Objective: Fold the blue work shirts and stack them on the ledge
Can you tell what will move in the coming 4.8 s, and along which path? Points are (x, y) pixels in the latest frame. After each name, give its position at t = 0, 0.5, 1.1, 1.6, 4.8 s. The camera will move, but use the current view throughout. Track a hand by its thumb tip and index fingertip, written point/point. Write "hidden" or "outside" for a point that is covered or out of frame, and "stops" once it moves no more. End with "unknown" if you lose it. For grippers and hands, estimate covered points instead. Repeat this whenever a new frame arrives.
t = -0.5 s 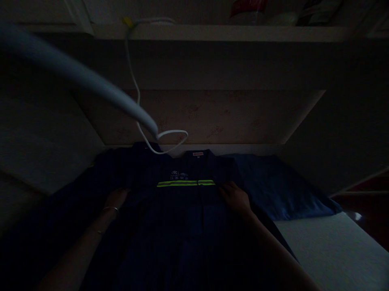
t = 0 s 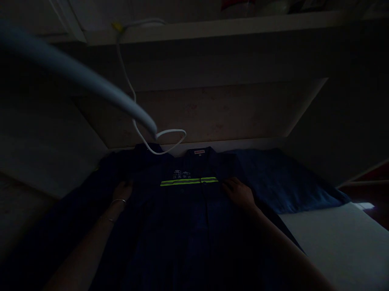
navy work shirt with thin reflective stripe: (191, 226) (191, 227) (207, 229) (208, 226) (222, 267)
left hand: (134, 180)/(130, 180) (139, 182)/(135, 181) (189, 182)/(188, 174) (187, 193)/(186, 182) unknown
right hand: (224, 184)/(223, 182) (224, 184)/(223, 182) (224, 184)/(223, 182) (224, 184)/(223, 181) outside

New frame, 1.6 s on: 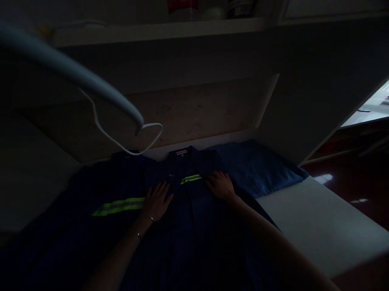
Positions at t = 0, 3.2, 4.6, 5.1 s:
navy work shirt with thin reflective stripe: (194, 225) (211, 260) hidden (200, 217)
right hand: (206, 180)/(206, 177) outside unknown

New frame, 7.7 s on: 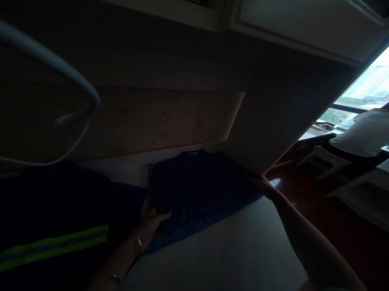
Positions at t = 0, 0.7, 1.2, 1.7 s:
navy work shirt with thin reflective stripe: (199, 190) (201, 195) (196, 198) (193, 201)
left hand: (173, 210)/(169, 204) (164, 222)/(158, 204) (163, 283)/(166, 253) outside
right hand: (244, 174)/(244, 172) (243, 182)/(242, 174) (230, 196)/(230, 188) (121, 258)/(122, 241)

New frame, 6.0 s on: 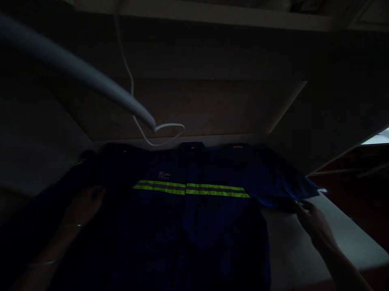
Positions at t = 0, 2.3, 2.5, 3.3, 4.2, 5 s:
navy work shirt with wide reflective stripe: (185, 230) (198, 258) (196, 256) (187, 244) hidden (187, 230)
left hand: (105, 191)/(102, 191) outside unknown

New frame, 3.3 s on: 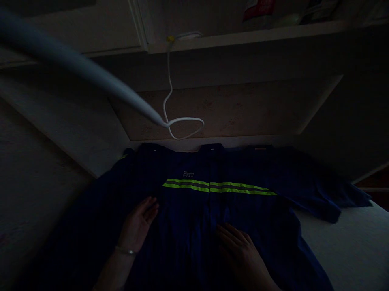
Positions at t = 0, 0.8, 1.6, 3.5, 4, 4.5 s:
navy work shirt with wide reflective stripe: (210, 230) hidden (209, 218) (216, 217) (213, 217) (217, 222)
right hand: (220, 247)/(214, 231) (208, 222)/(203, 217) (164, 172)/(164, 168) (300, 167)/(299, 160) (231, 179)/(231, 173) (278, 207)/(282, 196)

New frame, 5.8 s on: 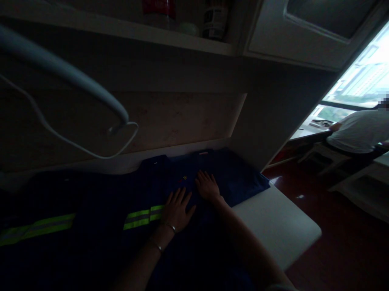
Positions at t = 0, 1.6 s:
navy work shirt with wide reflective stripe: (161, 242) (158, 289)
right hand: (196, 179)/(197, 172) outside

